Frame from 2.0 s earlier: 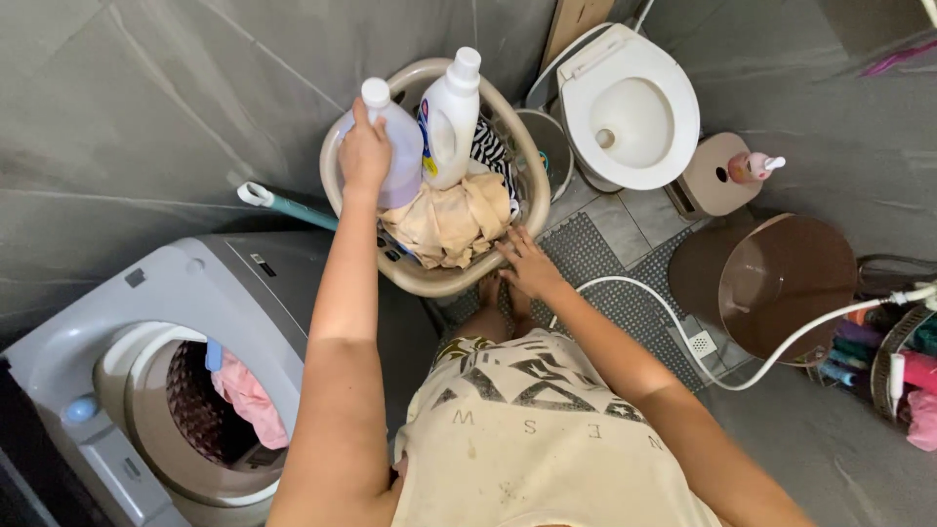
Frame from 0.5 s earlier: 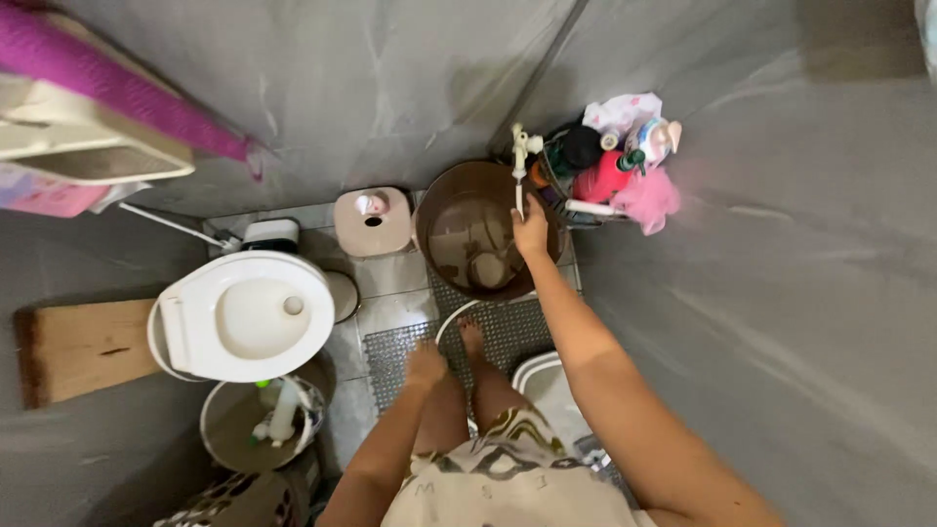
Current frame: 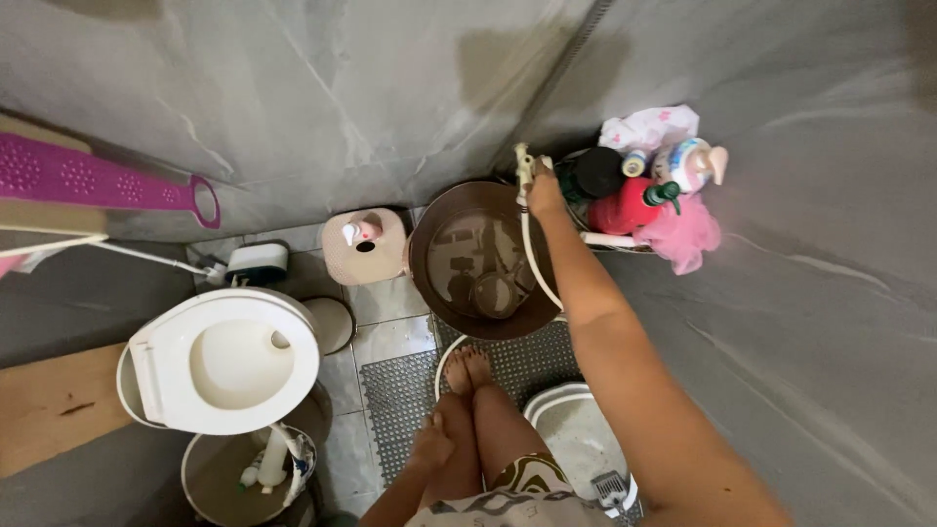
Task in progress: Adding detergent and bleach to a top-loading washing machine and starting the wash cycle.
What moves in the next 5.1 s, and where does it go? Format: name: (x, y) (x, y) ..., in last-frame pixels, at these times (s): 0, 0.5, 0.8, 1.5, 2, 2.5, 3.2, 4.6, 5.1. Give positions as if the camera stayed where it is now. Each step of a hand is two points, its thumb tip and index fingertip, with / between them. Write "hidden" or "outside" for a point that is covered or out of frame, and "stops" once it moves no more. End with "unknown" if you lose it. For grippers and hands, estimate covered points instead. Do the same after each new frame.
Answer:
cream plastic faucet: (527, 168) (550, 177) (557, 178) (559, 174) (559, 174) hidden hidden hidden hidden
left hand: (447, 441)/(442, 428) (461, 431)/(438, 402) (460, 428)/(438, 399) (434, 457)/(424, 442) outside outside outside outside unknown
right hand: (526, 185)/(536, 156) (554, 176)/(552, 168) (564, 182)/(554, 166) (468, 424)/(457, 412) outside outside outside outside outside

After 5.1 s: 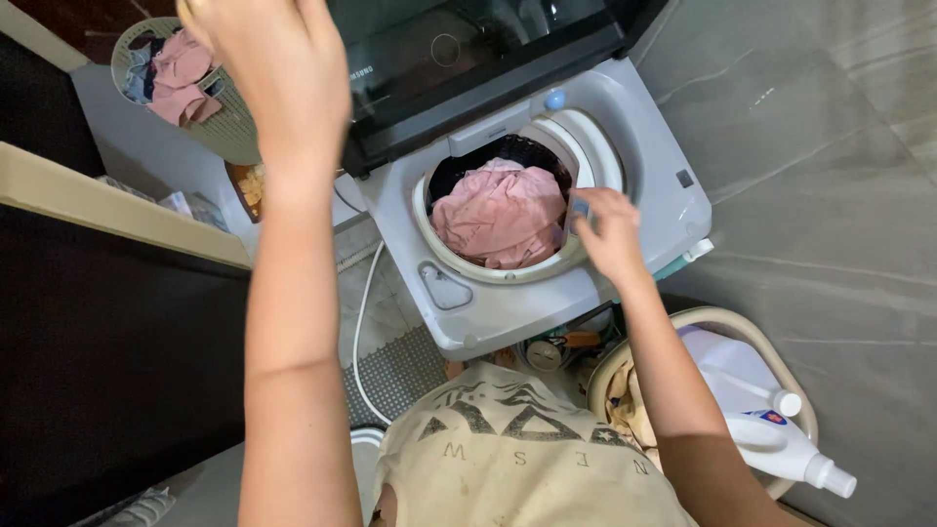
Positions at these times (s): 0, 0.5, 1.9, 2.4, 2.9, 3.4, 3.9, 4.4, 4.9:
dark glass washing machine lid: (491, 97) (607, 173) (594, 179) (590, 185) (579, 191) (567, 196) (557, 197) (547, 201) (542, 200)
right hand: (577, 221)/(573, 196) (667, 264)/(686, 240) (604, 289)/(604, 270) (602, 290)/(603, 282) (599, 310)/(600, 302) (606, 328)/(590, 316) (585, 333)/(577, 328) (577, 336)/(570, 334) (574, 337)/(566, 333)

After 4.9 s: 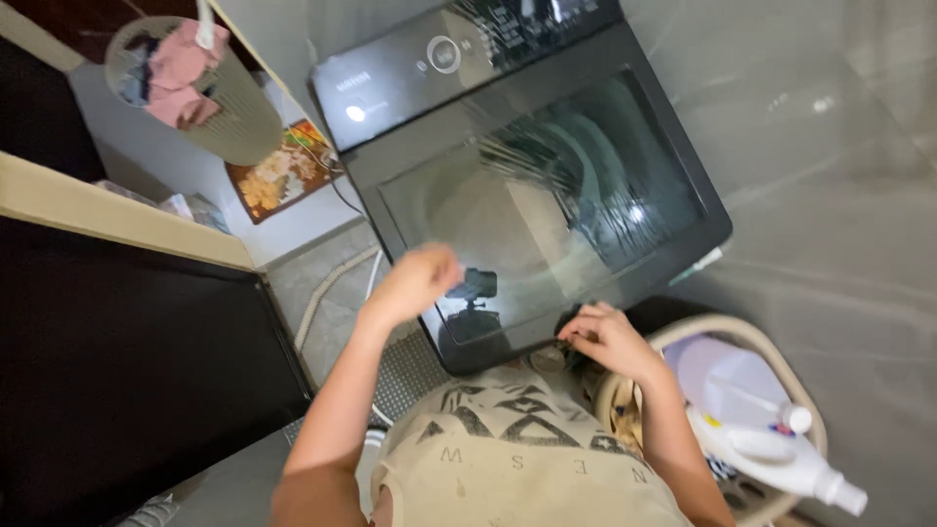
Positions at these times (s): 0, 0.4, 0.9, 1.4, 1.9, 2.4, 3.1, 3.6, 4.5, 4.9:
left hand: (459, 273)/(443, 275) (462, 116)/(442, 95) (460, 131)/(440, 113) (441, 170)/(422, 165) (443, 171)/(425, 165) (433, 177)/(414, 167) stops
right hand: (571, 341)/(563, 337) (552, 320)/(544, 310) (551, 312)/(551, 312) (561, 315)/(573, 326) (587, 213)/(604, 181) (573, 61)/(590, 9) (545, 85)/(565, 38) (527, 93)/(546, 54) stops

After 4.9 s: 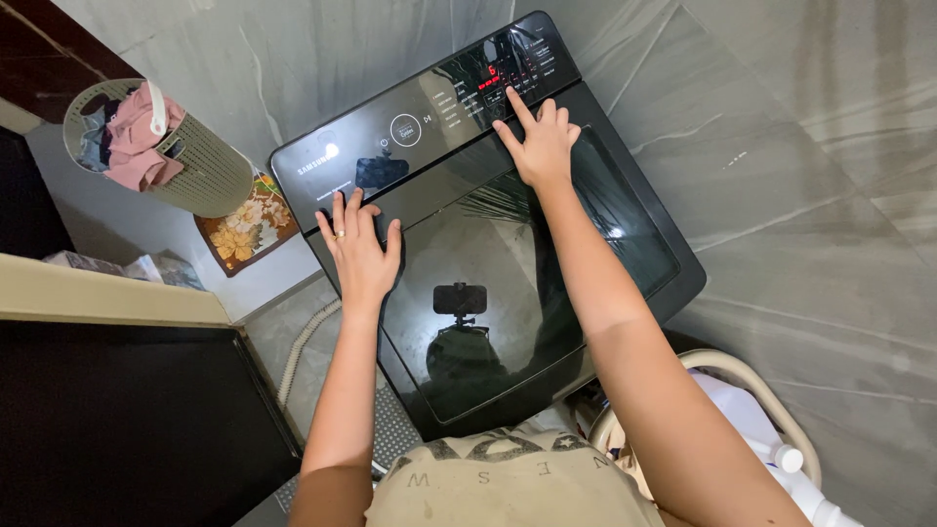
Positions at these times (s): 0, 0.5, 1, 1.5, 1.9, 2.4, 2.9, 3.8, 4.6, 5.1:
right hand: (494, 126)/(509, 87) (493, 123)/(523, 80) (498, 118)/(540, 67) (505, 111)/(542, 62) (505, 110)/(537, 65) (504, 111)/(538, 67) (502, 112)/(542, 63) (502, 103)/(531, 64) stops

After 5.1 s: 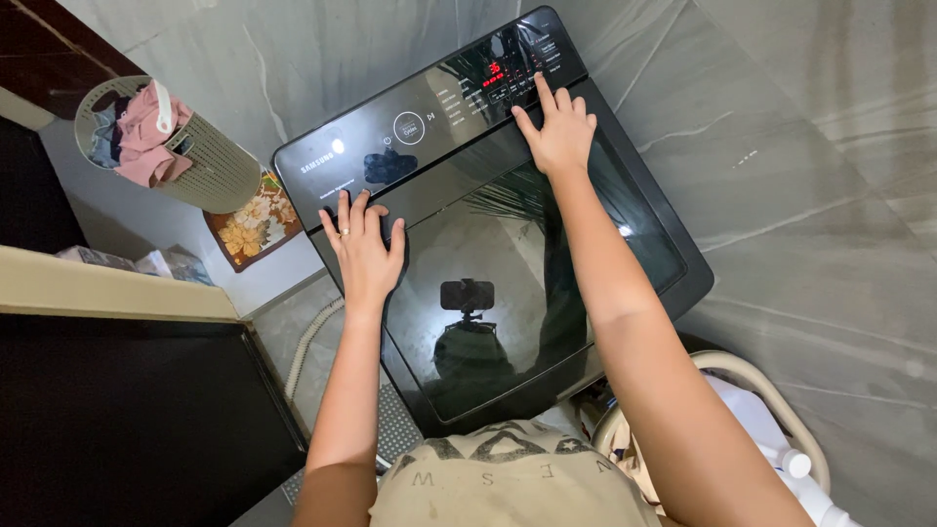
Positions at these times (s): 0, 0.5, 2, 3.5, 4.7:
left hand: (399, 223)/(384, 215) (400, 223)/(384, 215) (398, 224)/(383, 215) (440, 307)/(415, 256) (443, 310)/(416, 258)
right hand: (513, 112)/(539, 71) (505, 126)/(512, 87) (416, 171)/(437, 115) (541, 311)/(573, 258) (550, 310)/(588, 258)

